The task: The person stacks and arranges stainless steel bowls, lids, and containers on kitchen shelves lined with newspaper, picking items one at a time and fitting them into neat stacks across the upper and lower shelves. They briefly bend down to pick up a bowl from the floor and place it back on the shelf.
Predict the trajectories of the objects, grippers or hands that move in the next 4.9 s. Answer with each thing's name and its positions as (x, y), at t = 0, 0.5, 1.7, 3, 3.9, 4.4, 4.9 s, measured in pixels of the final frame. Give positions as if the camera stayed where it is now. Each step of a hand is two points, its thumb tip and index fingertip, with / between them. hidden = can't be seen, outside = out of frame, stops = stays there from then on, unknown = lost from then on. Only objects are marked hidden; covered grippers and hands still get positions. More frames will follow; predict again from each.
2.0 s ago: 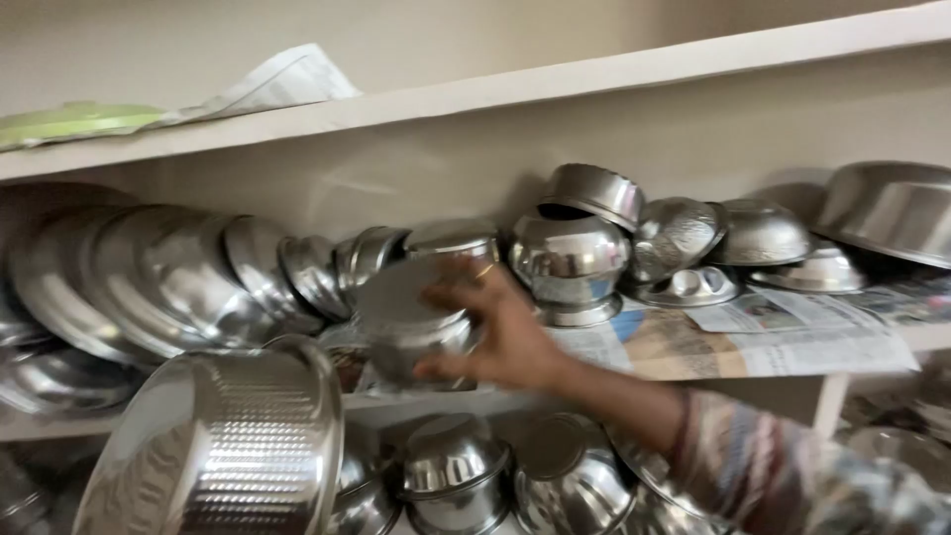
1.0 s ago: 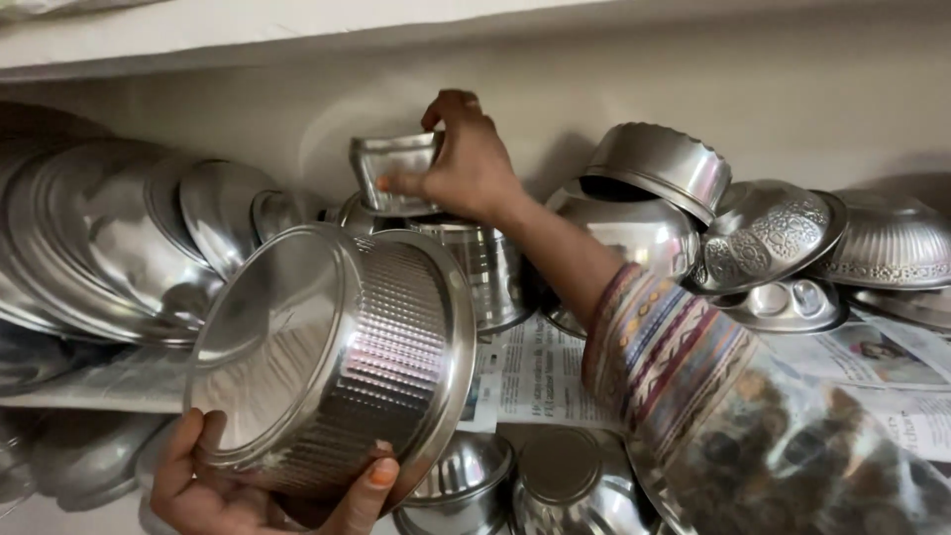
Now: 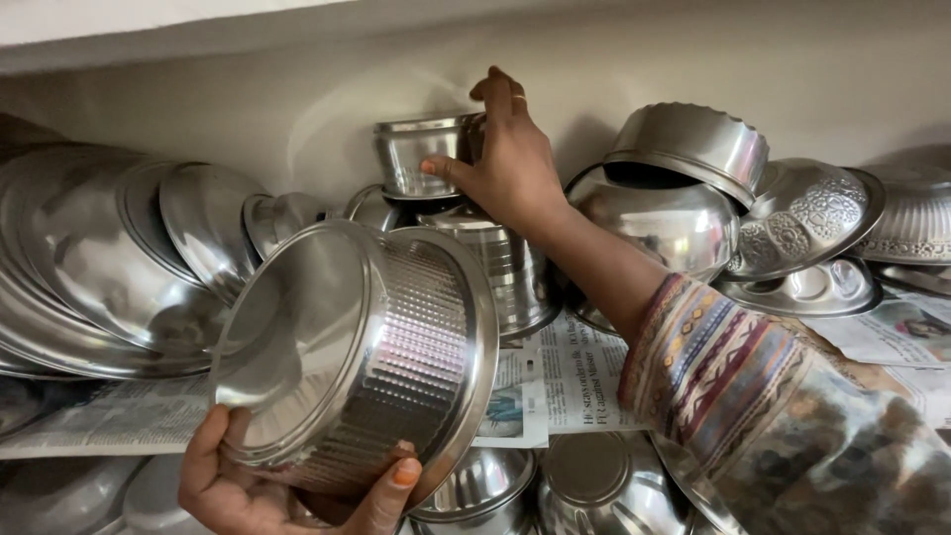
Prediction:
large ribbed steel pot: (357, 360) (339, 359) (285, 407) (490, 195) (420, 287) (246, 383) (361, 385)
small round steel container: (425, 158) (398, 150) (369, 171) stops
scalloped-edge steel container: (688, 150) (688, 150) (688, 150) (688, 150) (631, 143) (600, 122) (388, 271)
left hand: (405, 443)/(218, 402) (388, 444)/(193, 408) (332, 484)/(115, 466) (530, 267)/(391, 163) (470, 343)/(302, 267) (392, 460)/(204, 390) (418, 431)/(274, 364)
right hand: (428, 166)/(487, 78) (432, 158)/(435, 109) (424, 176)/(414, 130) (619, 55)/(620, 51) (614, 194)/(642, 100) (608, 198)/(632, 90) (444, 355)/(421, 229)

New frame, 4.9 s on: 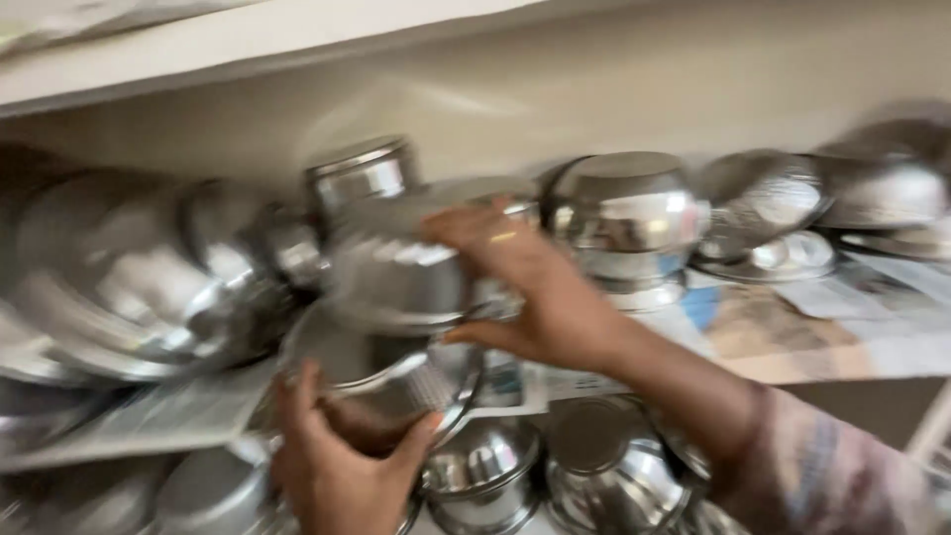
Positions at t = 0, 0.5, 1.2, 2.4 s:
large ribbed steel pot: (379, 379) (418, 401) (336, 393) (411, 422)
scalloped-edge steel container: (398, 270) (402, 301) (446, 320) (411, 322)
left hand: (433, 421)/(300, 361) (445, 405)/(350, 311) (493, 375)/(398, 283) (481, 405)/(349, 339)
right hand: (453, 346)/(426, 231) (627, 315)/(640, 181) (738, 263)/(753, 174) unknown

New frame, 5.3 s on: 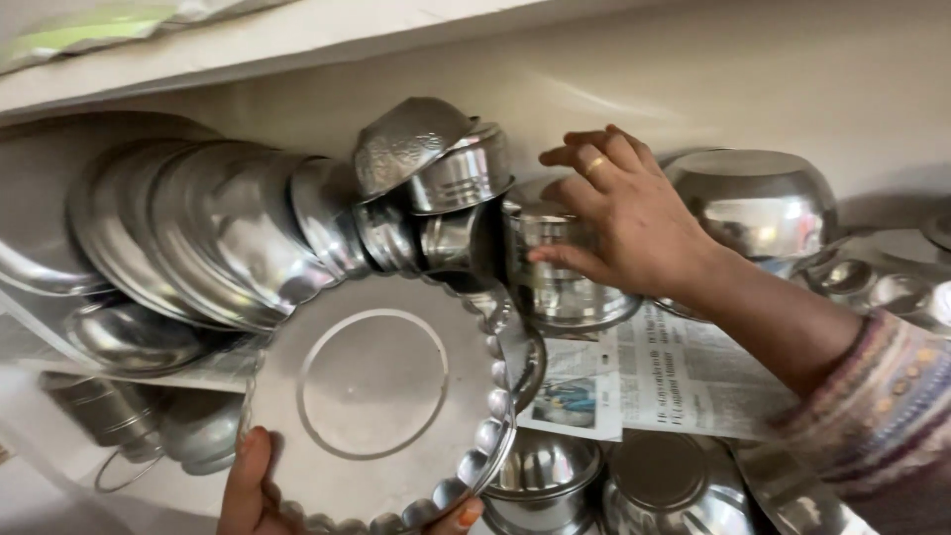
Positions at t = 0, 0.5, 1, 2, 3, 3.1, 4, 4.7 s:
large ribbed steel pot: hidden hidden (439, 481) (441, 360) stops
scalloped-edge steel container: hidden hidden (467, 368) (593, 141) (572, 144) (567, 144) (571, 148) (583, 145)
right hand: (534, 259)/(552, 194) (554, 252)/(574, 195) (559, 233)/(566, 173) (627, 204)/(643, 87) (570, 200)/(631, 105) (569, 197)/(631, 103) (576, 193)/(639, 101) (574, 183)/(653, 103)

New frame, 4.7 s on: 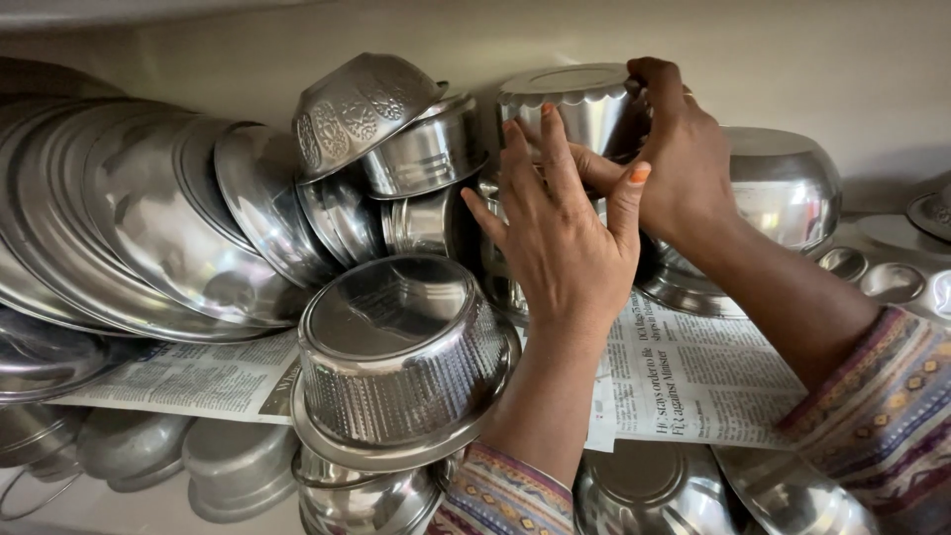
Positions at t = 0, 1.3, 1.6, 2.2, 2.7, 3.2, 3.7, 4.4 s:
large ribbed steel pot: (401, 357) (401, 357) (401, 357) (401, 357) (401, 357) (401, 357) (415, 349) (405, 336)
scalloped-edge steel container: (572, 111) (565, 123) (564, 121) (564, 121) (566, 123) (564, 123) (566, 137) (573, 118)
left hand: (638, 175)/(546, 110) (640, 172)/(552, 121) (643, 173)/(555, 125) (643, 174)/(556, 131) (644, 174)/(551, 129) (674, 191)/(576, 133) (462, 374)/(341, 327) (204, 442)/(177, 423)
right hand: (559, 156)/(646, 69) (565, 166)/(646, 55) (568, 164)/(644, 55) (570, 162)/(644, 61) (580, 149)/(637, 54) (579, 144)/(631, 52) (573, 166)/(600, 73) (515, 431)/(438, 296)

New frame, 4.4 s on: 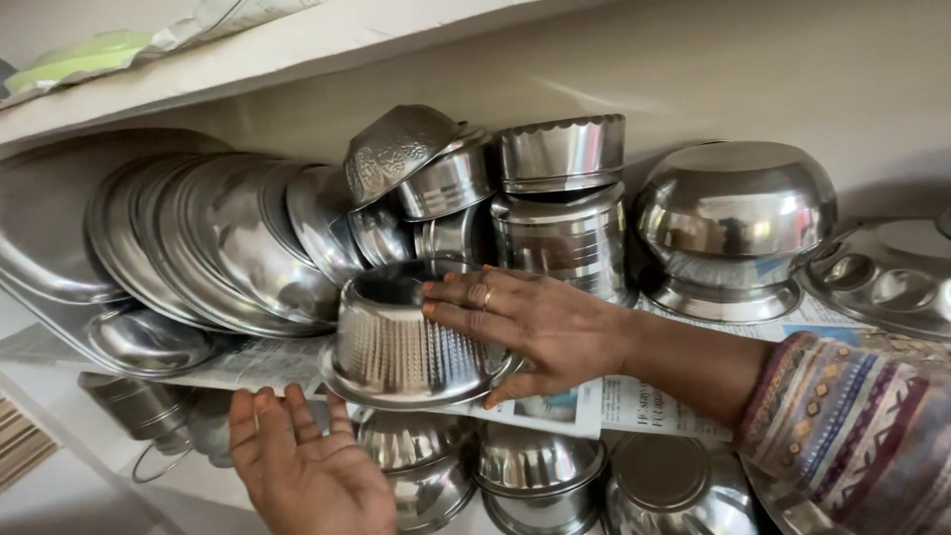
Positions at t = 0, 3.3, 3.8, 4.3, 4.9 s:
large ribbed steel pot: (416, 336) hidden hidden (403, 334) (512, 265)
fluted steel bowl with patterned rim: hidden (509, 92) (511, 82) (532, 100) (548, 117)
right hand: (489, 412)/(431, 303) (568, 107)/(526, 59) (568, 90)/(523, 48) (541, 154)/(544, 55) (557, 183)/(543, 111)

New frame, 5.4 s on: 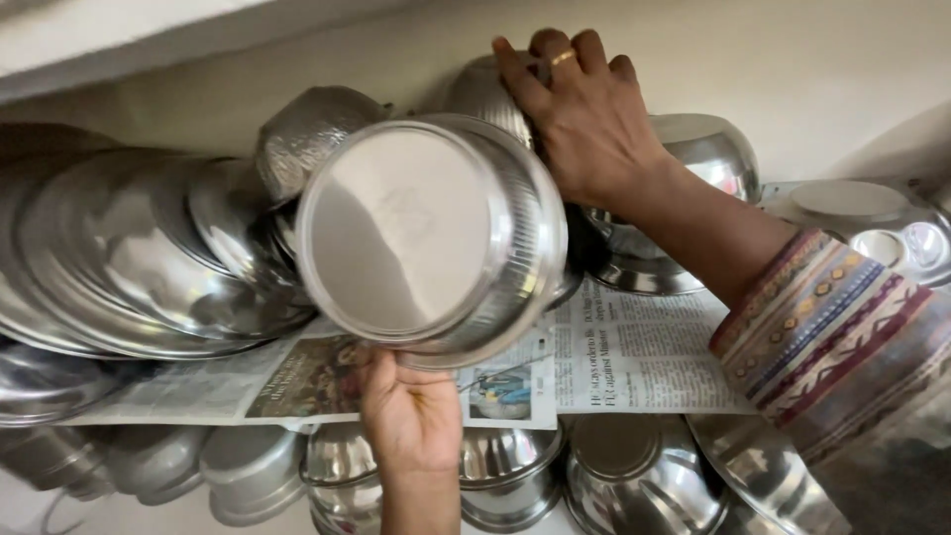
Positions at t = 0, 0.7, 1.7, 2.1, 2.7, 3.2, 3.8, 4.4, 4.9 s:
large ribbed steel pot: (428, 241) (356, 273) (374, 275) (375, 272) (361, 301) (374, 298) (370, 298) (311, 247) (284, 254)
fluted steel bowl with patterned rim: (493, 97) (487, 116) (484, 117) (486, 116) (517, 121) (505, 109) (468, 62) (470, 78) (489, 110)
left hand: (373, 340)/(370, 311) (345, 391)/(339, 369) (343, 381)/(337, 348) (347, 382)/(340, 354) (357, 403)/(343, 359) (353, 411)/(338, 370) (344, 406)/(329, 367) (281, 337)/(284, 307) (278, 356)/(285, 331)
right hand: (485, 156)/(505, 46) (484, 190)/(495, 73) (488, 192)/(494, 74) (487, 186)/(503, 59) (587, 77)/outside (566, 168)/(564, 124) (564, 102)/(559, 102) (533, 126)/(526, 110) (554, 140)/(531, 114)

